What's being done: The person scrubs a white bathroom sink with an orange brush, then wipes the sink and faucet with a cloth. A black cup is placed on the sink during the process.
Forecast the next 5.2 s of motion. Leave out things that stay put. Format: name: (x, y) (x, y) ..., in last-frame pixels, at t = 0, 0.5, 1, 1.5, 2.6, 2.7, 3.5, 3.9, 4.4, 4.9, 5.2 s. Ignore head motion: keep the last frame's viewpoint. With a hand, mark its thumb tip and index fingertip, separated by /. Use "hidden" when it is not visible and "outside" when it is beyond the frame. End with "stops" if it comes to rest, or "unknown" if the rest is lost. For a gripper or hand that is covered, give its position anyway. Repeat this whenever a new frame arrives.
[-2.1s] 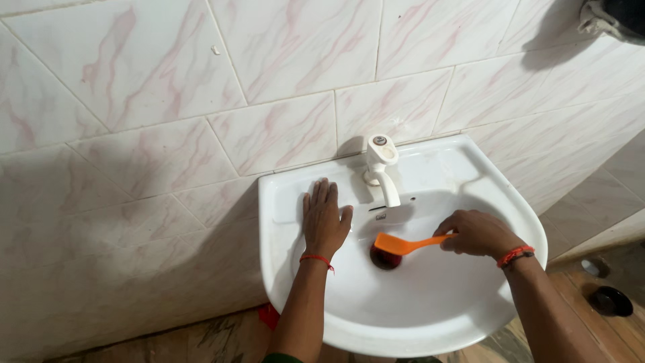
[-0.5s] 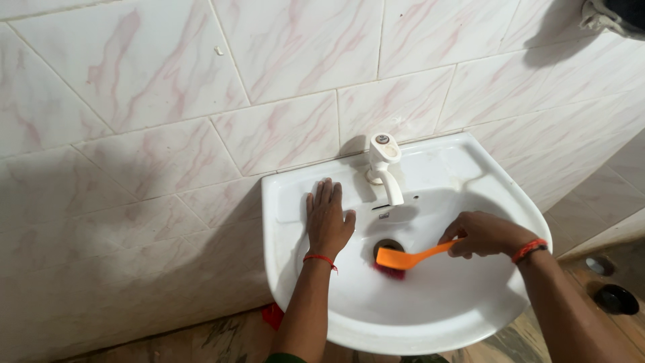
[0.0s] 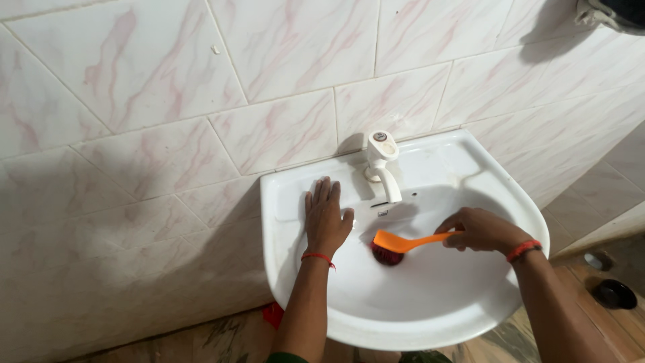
orange scrub brush with red bristles: (423, 241) (422, 250) (418, 246) (431, 244) (407, 253) (405, 259) (423, 250) (429, 239) (478, 181) (443, 178) (454, 185)
left hand: (348, 210)/(336, 184) (349, 211)/(336, 184) (347, 211)/(336, 184) (343, 217)/(330, 185) (323, 200)/(290, 185) (325, 202)/(292, 184) (299, 194)/(294, 195) (309, 196)/(292, 175) stops
right hand: (449, 243)/(442, 238) (454, 258)/(437, 246) (445, 256)/(430, 244) (456, 254)/(443, 243) (427, 260)/(416, 250) (427, 265)/(417, 259) (447, 256)/(436, 245) (452, 250)/(445, 238) (506, 193)/(499, 183) (462, 183)/(459, 175) (470, 204)/(466, 189)

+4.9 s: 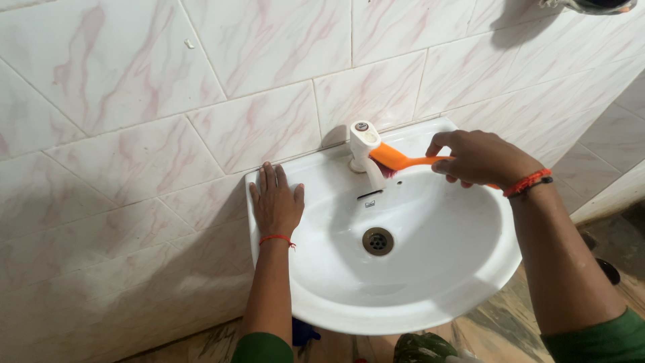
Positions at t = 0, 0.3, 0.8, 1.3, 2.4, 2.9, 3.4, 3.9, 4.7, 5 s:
orange scrub brush with red bristles: (423, 160) (434, 167) (429, 171) (429, 142) (457, 64) (435, 69) (444, 71) (486, 66) outside (605, 0)
black plastic cup: (601, 3) (601, 3) (601, 3) (601, 3) outside (458, 123) (463, 114) stops
grey cleaning cloth: (556, 3) (556, 3) (556, 3) (556, 3) (556, 3) (556, 3) (556, 3) (550, 2) outside outside
left hand: (301, 186)/(276, 167) (300, 187)/(278, 167) (309, 193)/(287, 183) (447, 147)/(436, 143) (478, 64)/(478, 85) (450, 70)/(456, 86) (459, 73)/(465, 87) (497, 70)/(502, 80) outside (601, 16)/outside
right hand: (441, 163)/(438, 156) (450, 183)/(447, 170) (448, 182)/(441, 175) (461, 156)/(450, 163) (607, 11)/outside (464, 152)/(468, 139) (594, 9)/outside (574, 1)/(577, 1) outside outside

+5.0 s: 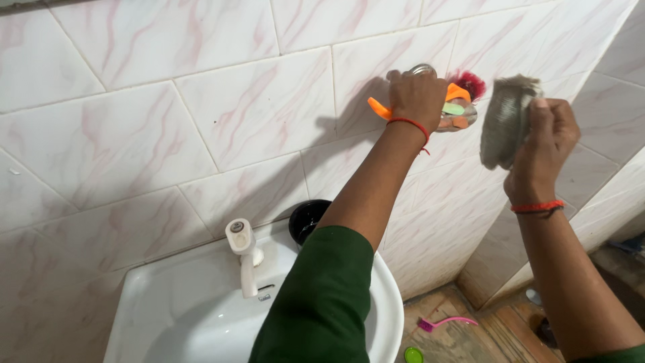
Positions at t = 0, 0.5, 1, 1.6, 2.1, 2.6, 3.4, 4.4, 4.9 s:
orange scrub brush with red bristles: (447, 96) (389, 101) (440, 96) stops
black plastic cup: (309, 220) (309, 220) (309, 220) (309, 220) (275, 238) (152, 282) (151, 291) stops
grey cleaning cloth: (507, 123) (463, 114) (476, 107) (325, 204) (350, 210) (273, 257) (263, 255) (286, 230) (251, 255)
left hand: (441, 112)/(435, 95) (439, 100)/(438, 97) (432, 102)/(434, 63) (307, 251)/(287, 223) (285, 278)/(268, 272) (175, 308)/(157, 308) (176, 317)/(156, 310) (253, 284)/(224, 257) (255, 289)/(223, 259)
right hand: (540, 102)/(530, 116) (490, 92)/(482, 101) (525, 99)/(509, 90) (343, 186)/(345, 173) (370, 195)/(373, 181) (296, 256)/(295, 239) (288, 291)/(287, 239) (297, 255)/(307, 222) (282, 256)/(289, 244)

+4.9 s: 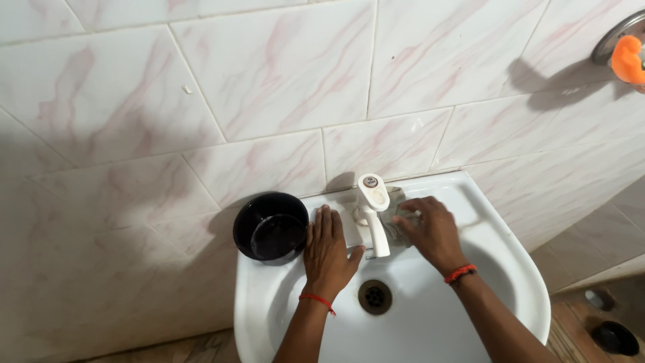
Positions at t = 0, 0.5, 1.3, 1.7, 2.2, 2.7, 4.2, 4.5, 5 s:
grey cleaning cloth: (399, 214) (437, 198) (430, 205) (436, 203) (423, 207) (432, 203) (422, 200) (439, 198) (420, 208)
right hand: (399, 222)/(407, 211) (467, 165)/(464, 174) (399, 221)/(416, 190) (412, 211)/(425, 190) (389, 227)/(391, 204) (410, 217)/(420, 192) (390, 219)/(413, 190) (411, 211)/(430, 184) (401, 236)/(401, 206)

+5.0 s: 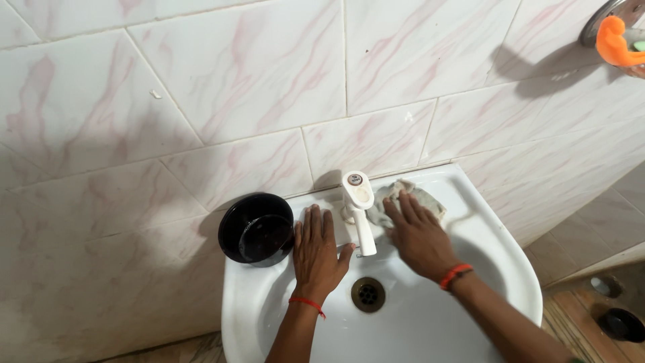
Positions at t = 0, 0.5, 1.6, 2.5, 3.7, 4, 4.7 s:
grey cleaning cloth: (409, 203) (425, 197) (419, 200) (414, 190) (411, 195) (410, 193) (432, 186)
right hand: (391, 232)/(390, 202) (405, 214)/(412, 187) (431, 166)/(415, 174) (376, 227)/(381, 195) (390, 223)/(395, 194) (382, 216)/(384, 191) (402, 210)/(410, 182)

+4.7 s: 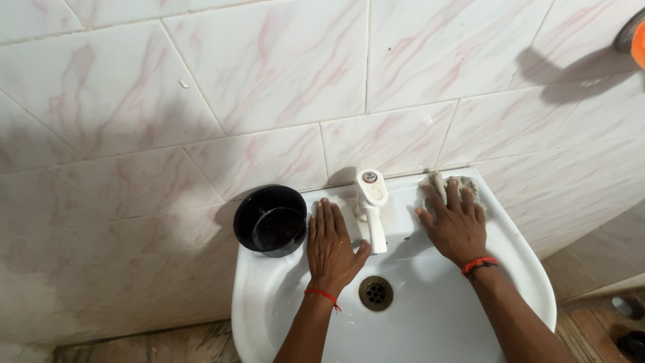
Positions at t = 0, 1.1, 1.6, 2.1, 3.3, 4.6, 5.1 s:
black plastic cup: (270, 220) (271, 221) (318, 215) stops
grey cleaning cloth: (448, 190) (423, 194) (421, 197) (432, 193) (413, 201) (420, 190) (428, 204)
left hand: (363, 243)/(331, 207) (267, 218)/(238, 207) (282, 210)/(265, 197) (291, 229)/(274, 210) (275, 223)/(273, 220) (279, 225)/(274, 219) (280, 225)/(275, 219)
right hand: (416, 212)/(425, 184) (392, 218)/(403, 187) (396, 220)/(408, 190) (407, 214)/(420, 182) (390, 231)/(394, 203) (428, 154)/(426, 175) (467, 180)/(466, 168)

